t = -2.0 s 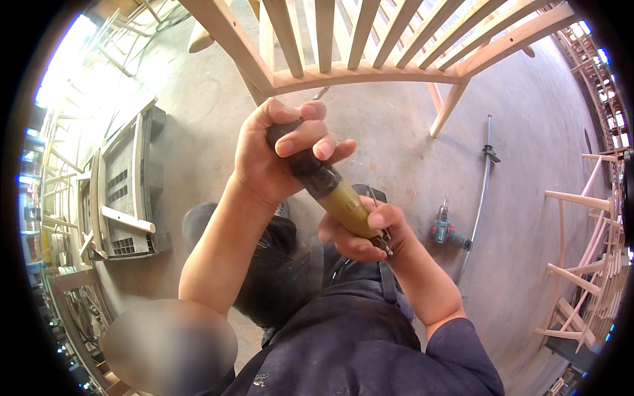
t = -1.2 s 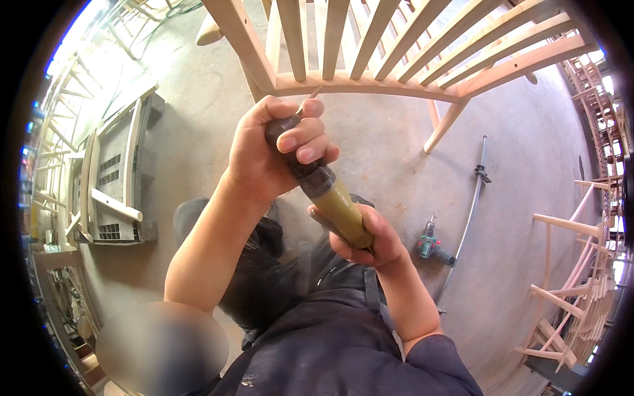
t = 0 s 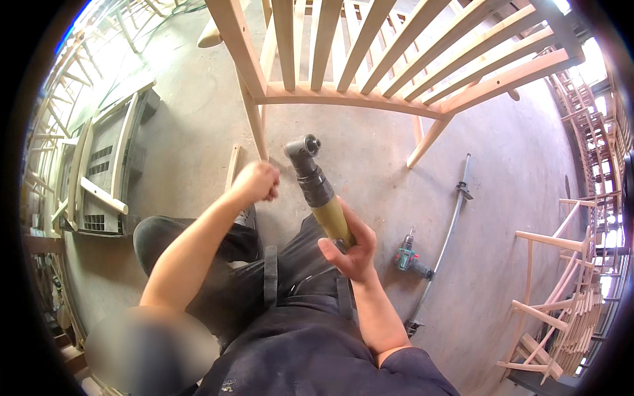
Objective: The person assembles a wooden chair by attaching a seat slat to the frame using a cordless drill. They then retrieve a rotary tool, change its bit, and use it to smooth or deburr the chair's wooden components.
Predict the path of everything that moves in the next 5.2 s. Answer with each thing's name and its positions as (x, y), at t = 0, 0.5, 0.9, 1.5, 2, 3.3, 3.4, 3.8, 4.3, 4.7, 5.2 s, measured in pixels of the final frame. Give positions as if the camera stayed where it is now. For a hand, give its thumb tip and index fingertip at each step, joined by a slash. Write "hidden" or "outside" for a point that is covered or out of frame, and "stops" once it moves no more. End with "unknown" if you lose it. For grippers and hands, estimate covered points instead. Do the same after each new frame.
yellow pneumatic rotary tool: (325, 206) (325, 196) (329, 249) (334, 261) (335, 267) (333, 273) stops
dark metal right-angle tool head: (302, 153) (324, 136) (387, 217) (396, 233) (399, 247) (391, 260) (393, 261) (392, 260) (387, 259) stops
left hand: (274, 172)/(275, 185) (324, 182)/(339, 187) (342, 260)/(360, 243) (353, 283)/(370, 250) (351, 291)/(366, 255) (348, 298)/(351, 270) stops
right hand: (320, 242)/(337, 198) (304, 234)/(335, 193) (387, 229)/(387, 193) (392, 247)/(393, 224) (376, 280)/(383, 235) (371, 276)/(367, 250) (374, 279)/(368, 248) (376, 284)/(378, 253) (363, 277)/(367, 250) (360, 279)/(366, 251) (373, 283)/(374, 256)

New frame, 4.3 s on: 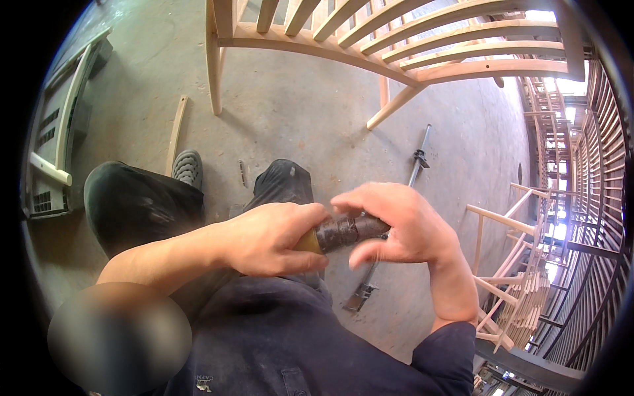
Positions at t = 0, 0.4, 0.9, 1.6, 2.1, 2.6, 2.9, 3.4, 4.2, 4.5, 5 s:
yellow pneumatic rotary tool: (309, 241) (309, 240) (308, 243) (310, 243) (314, 241) (315, 240) (314, 229) (319, 218) (324, 219) (320, 214) (321, 214)
dark metal right-angle tool head: (371, 227) (370, 228) (369, 230) (371, 231) (372, 230) (390, 217) (386, 191) (388, 177) (395, 181) (387, 168) (390, 176)
left hand: (322, 265)/(319, 232) (322, 264)/(320, 231) (324, 268)/(324, 235) (324, 267)/(324, 234) (329, 264)/(329, 232) (335, 263)/(340, 239) (340, 252)/(343, 235) (352, 240)/(357, 215) (348, 238)/(352, 219) (346, 233)/(345, 222) (350, 230)/(345, 221)
right hand: (346, 247)/(348, 216) (344, 250)/(348, 216) (353, 253)/(354, 223) (354, 253)/(351, 219) (357, 253)/(355, 220) (369, 249)/(357, 186) (368, 234)/(358, 183) (381, 218)/(356, 165) (379, 215)/(369, 168) (388, 208)/(363, 157) (390, 207)/(369, 161)

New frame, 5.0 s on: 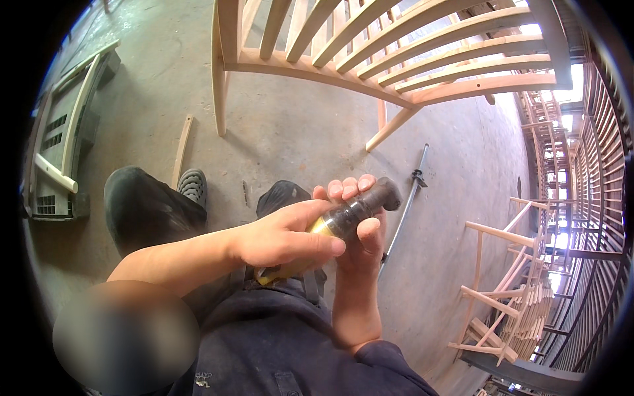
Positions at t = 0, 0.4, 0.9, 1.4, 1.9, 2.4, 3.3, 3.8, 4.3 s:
yellow pneumatic rotary tool: (318, 232) (318, 237) (314, 237) (311, 237) (313, 237) (311, 242) (311, 245) (312, 239) (310, 239)
dark metal right-angle tool head: (380, 196) (382, 199) (377, 201) (381, 206) (382, 196) (398, 202) (384, 209) (374, 207) (370, 211)
left hand: (344, 245)/(340, 238) (340, 254)/(341, 244) (337, 253)/(339, 246) (334, 255)/(336, 248) (335, 258)/(344, 247) (331, 269)/(348, 233) (321, 278)/(341, 242) (325, 268)/(343, 228) (322, 267)/(343, 229)
right hand: (380, 224)/(362, 183) (371, 233)/(363, 194) (393, 228)/(356, 156) (378, 236)/(355, 172) (385, 234)/(358, 175) (409, 226)/(381, 188) (411, 209)/(376, 180) (403, 210)/(376, 183) (396, 214)/(370, 186)

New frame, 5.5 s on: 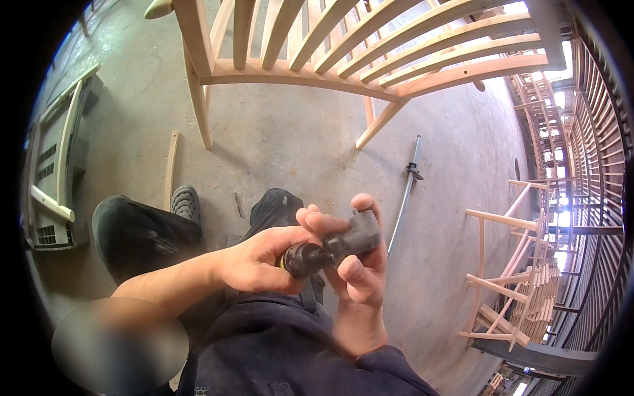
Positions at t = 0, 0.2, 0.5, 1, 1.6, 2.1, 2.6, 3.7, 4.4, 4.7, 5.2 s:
yellow pneumatic rotary tool: (293, 260) (294, 261) (300, 258) (299, 271) (300, 271) (300, 267) (302, 261) (276, 265) (289, 221) (281, 216) (274, 214)
dark metal right-angle tool head: (356, 237) (355, 236) (357, 219) (363, 239) (363, 242) (360, 238) (351, 218) (340, 199) (325, 209) (314, 216) (317, 215)
left hand: (293, 288)/(319, 263) (296, 289)/(320, 262) (306, 285)/(330, 253) (302, 297)/(323, 272) (303, 300)/(326, 275) (302, 298)/(325, 269) (313, 289)/(329, 259) (314, 232)/(313, 257) (305, 232)/(302, 195) (299, 231)/(299, 195) (308, 234)/(298, 192)
right hand: (355, 272)/(353, 198) (354, 269)/(353, 194) (375, 234)/(354, 182) (366, 279)/(362, 194) (365, 286)/(361, 197) (358, 272)/(359, 193) (377, 228)/(348, 182) (368, 190)/(324, 175) (350, 204)/(299, 195) (339, 206)/(285, 197) (298, 237)/(297, 209)

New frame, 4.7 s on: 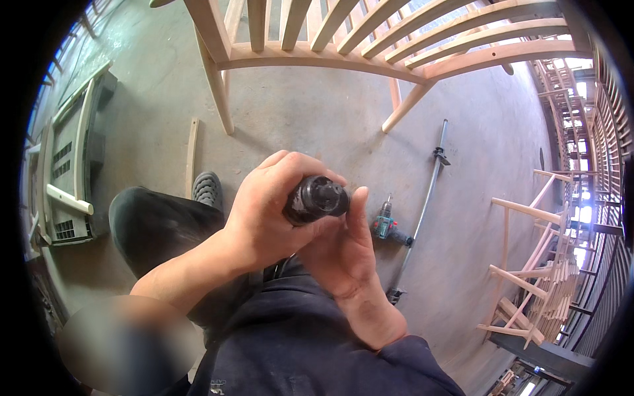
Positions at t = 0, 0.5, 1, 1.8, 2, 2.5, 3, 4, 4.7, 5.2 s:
yellow pneumatic rotary tool: (307, 203) (300, 201) (305, 207) (314, 230) (325, 252) (335, 268) (327, 268) (321, 260) (328, 255) (332, 244)
dark metal right-angle tool head: (342, 203) (345, 202) (352, 206) (393, 241) (408, 249) (390, 250) (369, 249) (372, 242) (385, 238) (387, 229)
left hand: (326, 218)/(326, 180) (336, 222)/(326, 177) (344, 237)/(324, 187) (343, 261)/(331, 211) (344, 291)/(331, 238) (360, 298)/(336, 258) (354, 299)/(327, 258) (342, 285)/(327, 244) (341, 280)/(340, 232) (346, 271)/(343, 224)
right hand: (369, 192)/(312, 182) (325, 225)/(324, 195) (323, 223)/(325, 198) (396, 249)/(400, 219) (413, 258)/(418, 228) (392, 266)/(397, 237) (370, 266)/(372, 240) (360, 262)/(354, 235) (362, 267)/(365, 224) (366, 254)/(372, 208)

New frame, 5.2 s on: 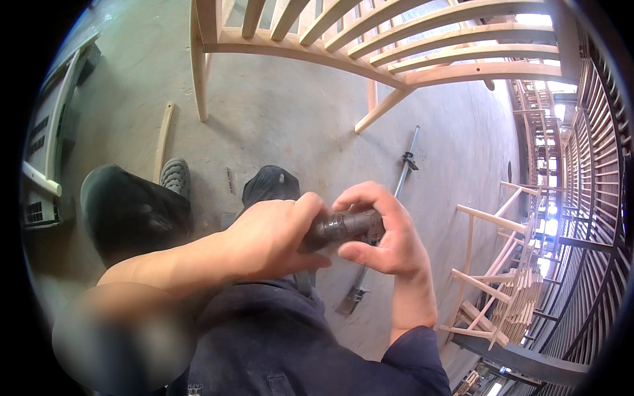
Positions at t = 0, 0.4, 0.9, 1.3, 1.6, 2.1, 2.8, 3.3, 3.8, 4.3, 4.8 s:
yellow pneumatic rotary tool: (305, 238) (313, 230) (311, 228) (309, 231) (305, 231) (305, 233) (304, 228) (305, 226) (305, 225) (302, 215) (302, 217)
dark metal right-angle tool head: (364, 224) (376, 211) (373, 199) (376, 206) (370, 203) (367, 202) (366, 187) (369, 192) (361, 185) (356, 171) (360, 168)
left hand: (318, 265)/(318, 218) (330, 260)/(326, 212) (332, 254)/(337, 208) (326, 255)/(330, 216) (328, 256)/(332, 217) (327, 259)/(331, 222) (329, 251)/(333, 215) (330, 252)/(334, 216) (328, 252)/(329, 223) (330, 242)/(329, 216) (329, 244)/(335, 210)
right hand: (341, 248)/(350, 202) (350, 245)/(361, 174) (352, 240)/(367, 150) (361, 244)/(373, 148) (353, 239)/(374, 148) (352, 244)/(365, 151) (357, 229)/(348, 157) (335, 224)/(356, 149) (351, 219)/(351, 155) (350, 205)/(345, 153) (359, 206)/(342, 135)

